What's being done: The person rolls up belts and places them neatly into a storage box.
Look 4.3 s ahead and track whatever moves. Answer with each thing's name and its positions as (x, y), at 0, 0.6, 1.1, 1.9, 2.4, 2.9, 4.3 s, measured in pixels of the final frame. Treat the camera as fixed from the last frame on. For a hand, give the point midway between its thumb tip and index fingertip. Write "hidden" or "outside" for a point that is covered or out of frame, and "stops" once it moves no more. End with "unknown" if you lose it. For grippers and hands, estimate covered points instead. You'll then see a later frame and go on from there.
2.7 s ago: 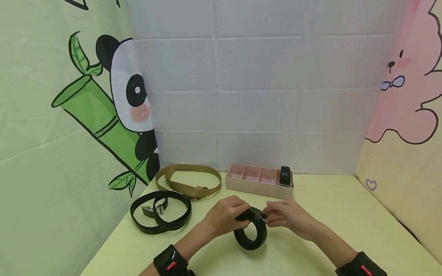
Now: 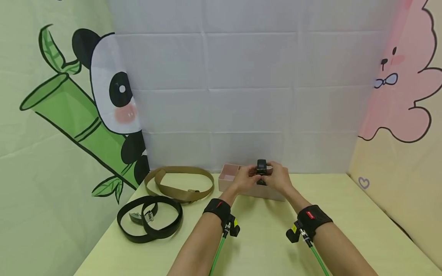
black belt with silver buckle: (150, 219) (150, 219) (150, 219) (150, 219) (150, 220) (164, 224) (248, 240)
left hand: (254, 172) (254, 177) (254, 177) (189, 189) (128, 201) (129, 216) (211, 231)
right hand: (256, 171) (259, 177) (260, 180) (221, 211) (165, 229) (178, 240) (268, 241)

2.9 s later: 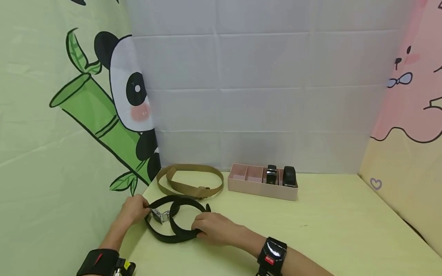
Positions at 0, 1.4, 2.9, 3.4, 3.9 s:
black belt with silver buckle: (176, 219) (258, 236) (261, 242) (265, 246) (262, 242)
left hand: (144, 210) (222, 226) (268, 222) (279, 227) (254, 213)
right hand: (190, 234) (279, 236) (287, 222) (291, 235) (290, 228)

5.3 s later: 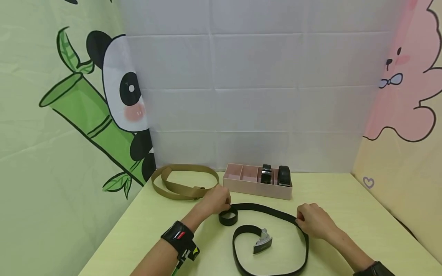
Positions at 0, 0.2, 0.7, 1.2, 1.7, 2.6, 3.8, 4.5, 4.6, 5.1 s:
black belt with silver buckle: (266, 238) (264, 237) (259, 238) (243, 236) (236, 238) (235, 231) (245, 240) (249, 240) stops
left hand: (222, 206) (222, 206) (222, 208) (221, 208) (222, 209) (233, 221) (223, 225) (238, 219) (246, 217) (245, 210)
right hand: (291, 222) (284, 220) (256, 243) (215, 243) (264, 242) (229, 259) (251, 225) (245, 234) stops

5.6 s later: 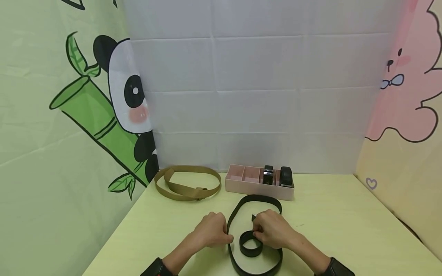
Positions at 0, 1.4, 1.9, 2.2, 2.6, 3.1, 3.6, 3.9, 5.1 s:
black belt with silver buckle: (252, 240) (255, 242) (255, 246) (253, 249) (253, 250) (254, 251) (250, 245) (244, 233) (244, 233)
left hand: (218, 239) (213, 242) (232, 222) (245, 224) (244, 228) (245, 235) (241, 231) (232, 221) (229, 219)
right hand: (248, 234) (250, 239) (245, 243) (245, 240) (246, 240) (249, 239) (259, 232) (269, 239) (261, 271)

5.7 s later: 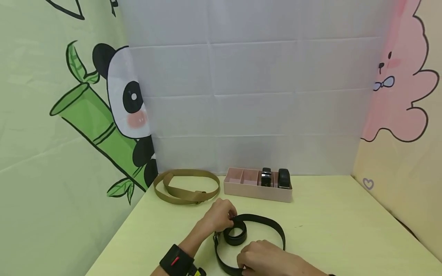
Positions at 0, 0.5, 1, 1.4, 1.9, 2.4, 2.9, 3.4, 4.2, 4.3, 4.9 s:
black belt with silver buckle: (243, 237) (242, 237) (236, 239) (236, 239) (233, 239) (234, 241) (238, 241) (240, 241) (246, 242) stops
left hand: (227, 220) (227, 220) (228, 221) (228, 220) (231, 223) (231, 226) (236, 226) (215, 213) (215, 214) (220, 215) (211, 242)
right hand: (240, 273) (264, 271) (247, 259) (261, 255) (233, 264) (240, 228) (241, 224) (245, 225) (250, 232) stops

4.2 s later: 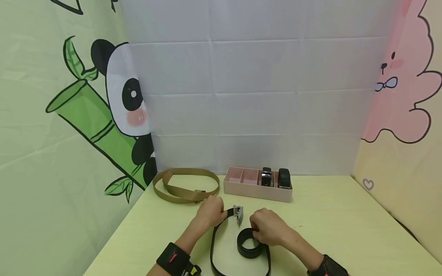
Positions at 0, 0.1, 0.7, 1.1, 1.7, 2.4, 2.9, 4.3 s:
left hand: (215, 214) (220, 215) (210, 242) (214, 226) (240, 219) (222, 228) (237, 222) (234, 224)

